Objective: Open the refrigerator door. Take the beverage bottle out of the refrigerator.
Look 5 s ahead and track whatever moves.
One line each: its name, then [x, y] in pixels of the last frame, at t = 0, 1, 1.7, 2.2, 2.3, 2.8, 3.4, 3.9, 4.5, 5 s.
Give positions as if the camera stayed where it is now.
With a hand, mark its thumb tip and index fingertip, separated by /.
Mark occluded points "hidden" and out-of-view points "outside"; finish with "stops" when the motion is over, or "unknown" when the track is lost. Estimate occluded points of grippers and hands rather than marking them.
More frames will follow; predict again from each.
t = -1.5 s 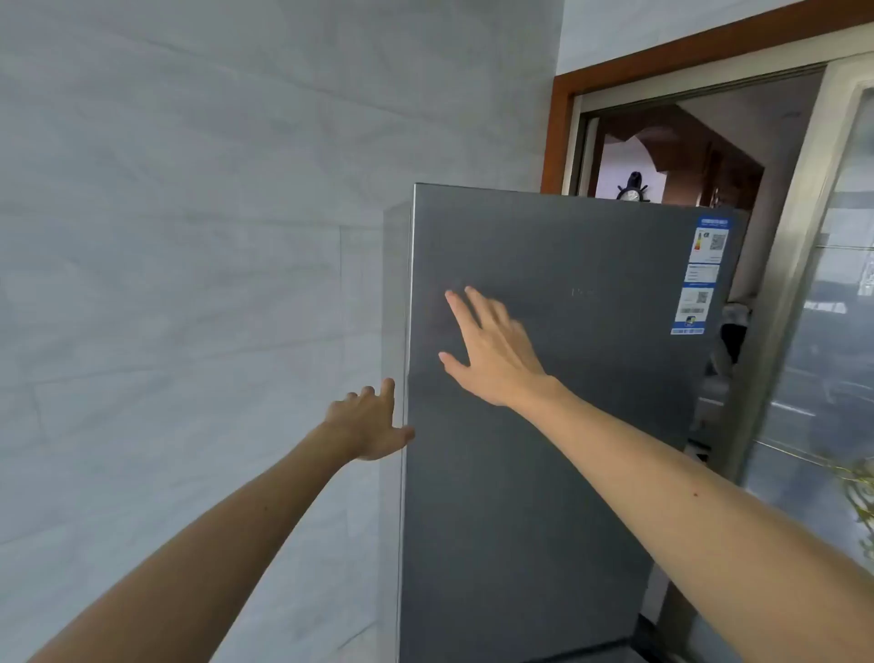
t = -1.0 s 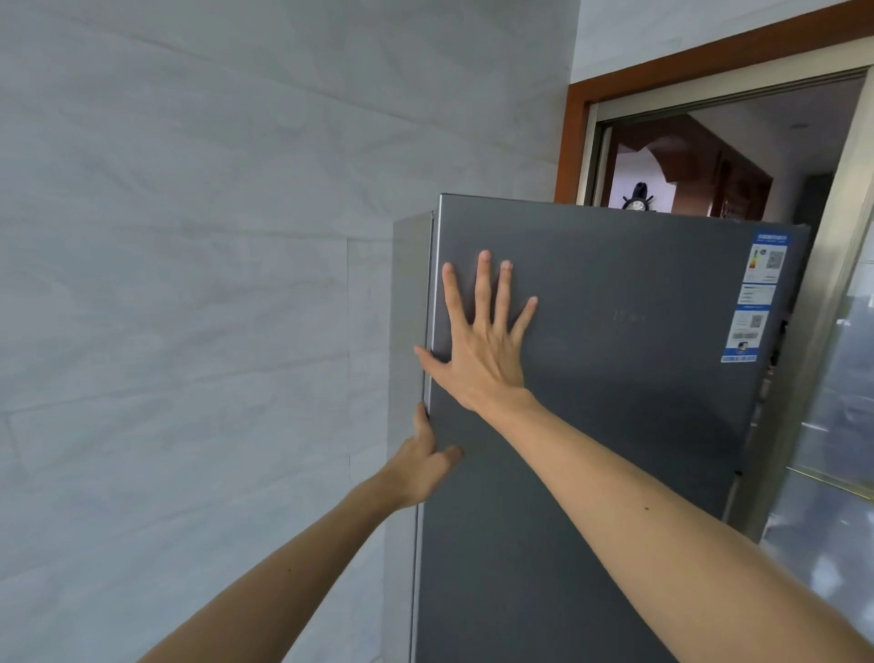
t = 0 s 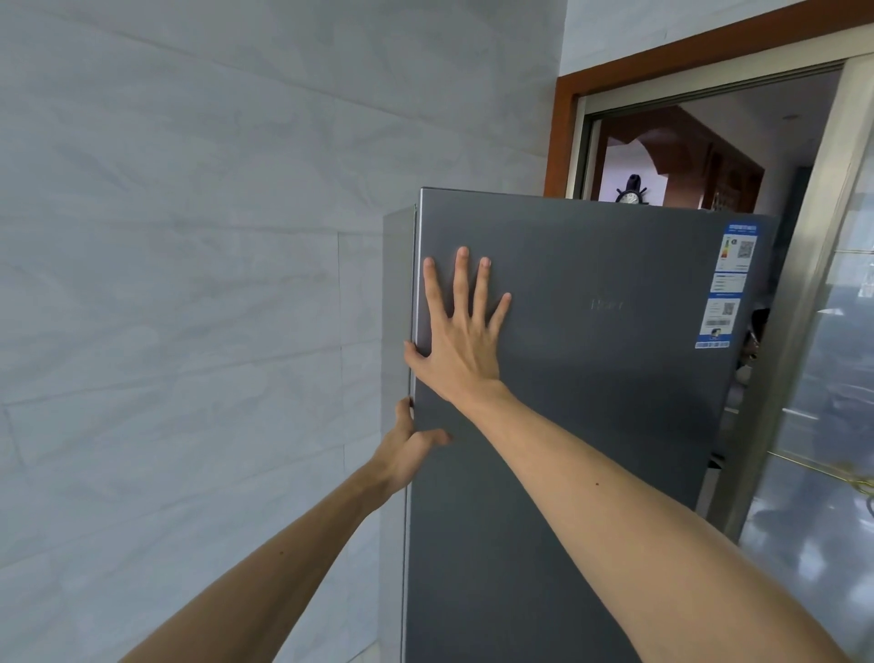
gray upper refrigerator door: [563, 444] [629, 543] [743, 602] outside outside outside outside outside stops
left hand: [456, 437]/[415, 400] [633, 631]/[504, 475] outside/[697, 513] outside outside outside outside outside [650, 650]/[611, 514] [443, 603]/[429, 488]
right hand: [406, 344]/[438, 261] [538, 425]/[611, 291] outside outside outside outside outside outside outside/[862, 584] [551, 608]/[567, 496]

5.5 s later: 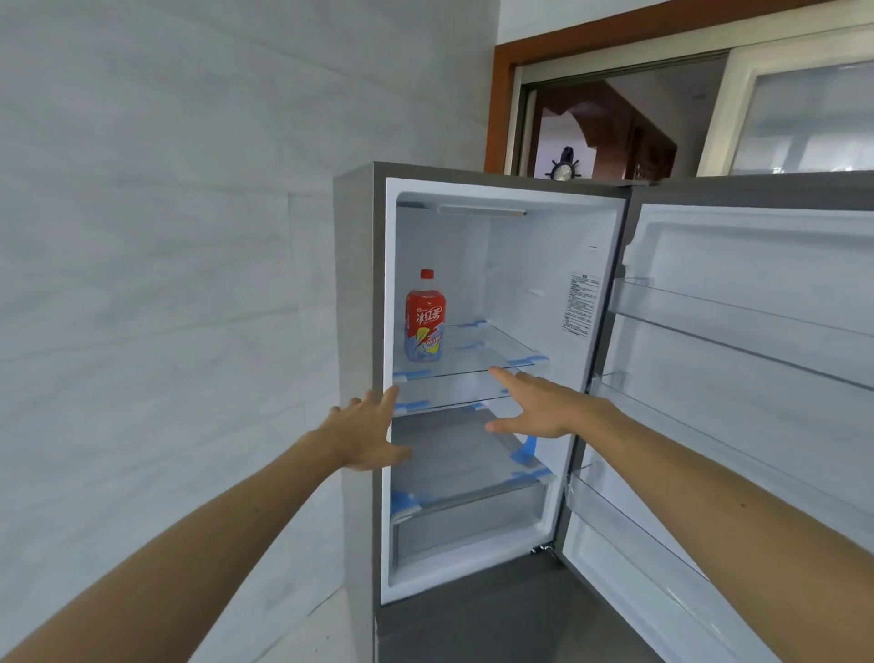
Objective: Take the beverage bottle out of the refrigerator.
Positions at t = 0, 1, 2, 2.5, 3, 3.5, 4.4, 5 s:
red and blue labeled beverage bottle: [425, 321] [425, 321] [427, 322] [454, 308] [489, 309] [507, 316] [495, 339] [551, 365]
red bottle cap: [426, 273] [426, 273] [429, 274] [460, 254] [499, 248] [521, 248] [508, 260] [568, 268]
left hand: [415, 448]/[398, 383] [459, 378]/[436, 341] [440, 359]/[412, 341] [424, 314]/[437, 330] [436, 317]/[458, 335] [455, 318]/[478, 340] [427, 334]/[460, 359] [470, 356]/[509, 390]
right hand: [484, 427]/[491, 367] [488, 362]/[485, 323] [426, 314]/[428, 289] [458, 298]/[458, 271] [494, 297]/[494, 265] [517, 301]/[516, 268] [498, 322]/[508, 283] [547, 352]/[573, 299]

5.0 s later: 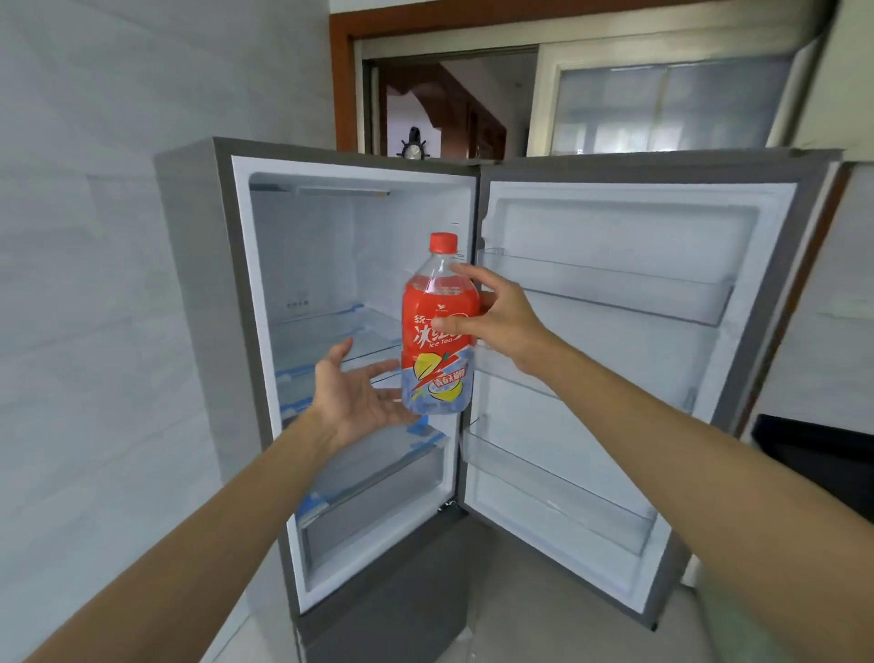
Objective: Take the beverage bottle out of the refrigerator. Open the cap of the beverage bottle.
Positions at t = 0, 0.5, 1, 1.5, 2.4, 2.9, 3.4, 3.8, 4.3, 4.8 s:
red and blue labeled beverage bottle: [438, 336] [742, 404] outside hidden hidden hidden hidden hidden hidden hidden
red bottle cap: [442, 243] [760, 283] outside hidden hidden hidden hidden hidden hidden hidden
left hand: [360, 340]/[403, 367] [593, 380]/[639, 421] outside outside unknown
right hand: [435, 324]/[450, 272] [711, 380]/[722, 314] outside unknown

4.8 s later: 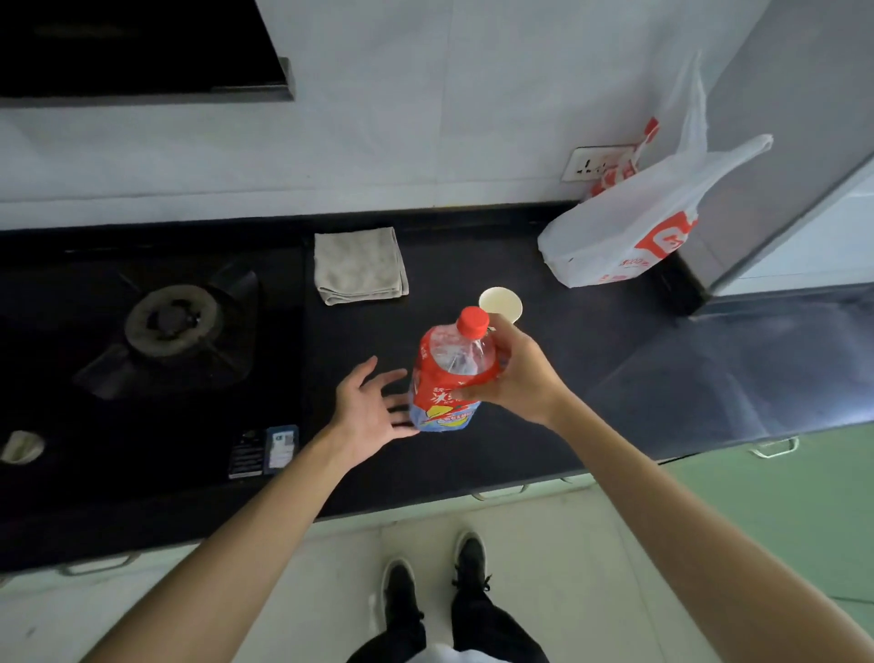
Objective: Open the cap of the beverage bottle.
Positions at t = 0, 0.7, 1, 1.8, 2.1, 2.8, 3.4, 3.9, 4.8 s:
red and blue labeled beverage bottle: [451, 376] [448, 393] [449, 393] [441, 394] [445, 394] [447, 393] [447, 392] [444, 395] [450, 392]
red bottle cap: [472, 323] [458, 363] [457, 366] [452, 358] [457, 362] [458, 361] [457, 358] [464, 354] [476, 346]
left hand: [382, 361]/[411, 378] [368, 392]/[399, 396] [417, 414]/[415, 388] [467, 418]/[449, 350] stops
right hand: [454, 398]/[467, 329] [446, 419]/[456, 353] [443, 421]/[455, 354] [421, 349]/[481, 367] [435, 369]/[485, 371] [439, 378]/[454, 347] [440, 364]/[455, 339] [448, 383]/[431, 352] [472, 361]/[459, 338]

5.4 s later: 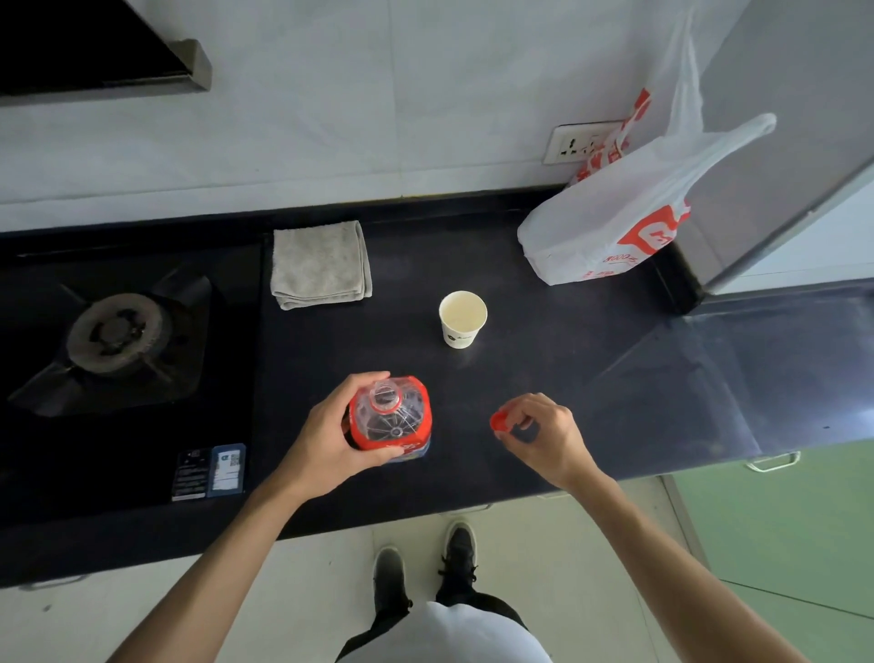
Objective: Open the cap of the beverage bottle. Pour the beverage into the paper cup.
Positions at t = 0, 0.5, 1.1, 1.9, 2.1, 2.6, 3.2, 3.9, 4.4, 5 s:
red and blue labeled beverage bottle: [391, 418] [393, 412] [387, 395] [388, 393] [387, 391] [388, 394] [360, 319] [238, 111] [184, 24] outside
white paper cup: [462, 319] [462, 319] [462, 319] [459, 319] [461, 319] [472, 319] [480, 255] [491, 95] [498, 52] [477, 63]
left hand: [400, 452]/[387, 377] [407, 449]/[388, 373] [399, 427]/[377, 355] [403, 426]/[379, 354] [406, 423]/[377, 350] [401, 430]/[372, 353] [377, 343]/[340, 256] [291, 146]/outside [243, 59]/outside [250, 27]/outside
right hand: [499, 436]/[504, 430] [508, 436]/[507, 415] [499, 398]/[510, 355] [449, 342]/[471, 291] [450, 342]/[468, 294] [459, 341]/[479, 293] [464, 280]/[490, 211] [474, 139]/[491, 12] [480, 93]/outside [462, 106]/outside

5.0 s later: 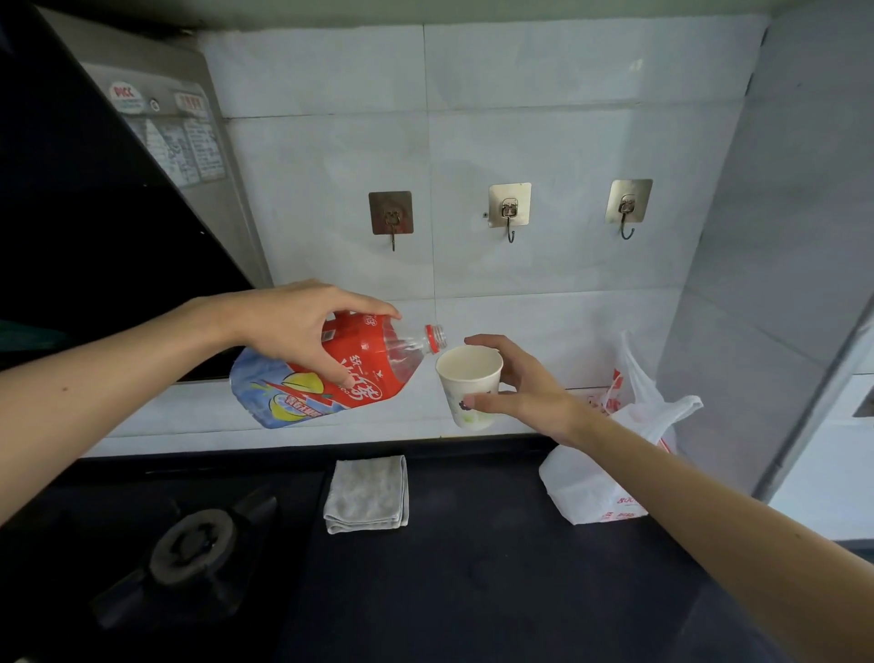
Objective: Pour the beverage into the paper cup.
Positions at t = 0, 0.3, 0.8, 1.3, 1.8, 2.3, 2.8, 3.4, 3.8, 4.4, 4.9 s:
red and blue labeled beverage bottle: [332, 369] [337, 364] [334, 364] [325, 362] [340, 387] [377, 448] [384, 499] [361, 571] [351, 619] [347, 635] [347, 637]
white paper cup: [470, 384] [469, 384] [469, 391] [469, 402] [486, 357] [484, 360] [472, 404] [454, 511] [454, 593] [445, 643] [441, 642]
left hand: [362, 379]/[400, 308] [367, 378]/[408, 307] [360, 380]/[409, 315] [355, 381]/[399, 316] [362, 401]/[394, 331] [390, 461]/[385, 387] [396, 513]/[389, 443] [366, 595]/[358, 518] [357, 652]/[349, 569] outside/[348, 582] outside/[347, 588]
right hand: [464, 402]/[467, 345] [463, 402]/[466, 345] [462, 408]/[465, 353] [464, 418]/[465, 363] [479, 370]/[487, 325] [478, 377]/[486, 329] [468, 420]/[475, 372] [450, 539]/[456, 481] [451, 632]/[456, 564] outside/[446, 609] outside/[444, 611]

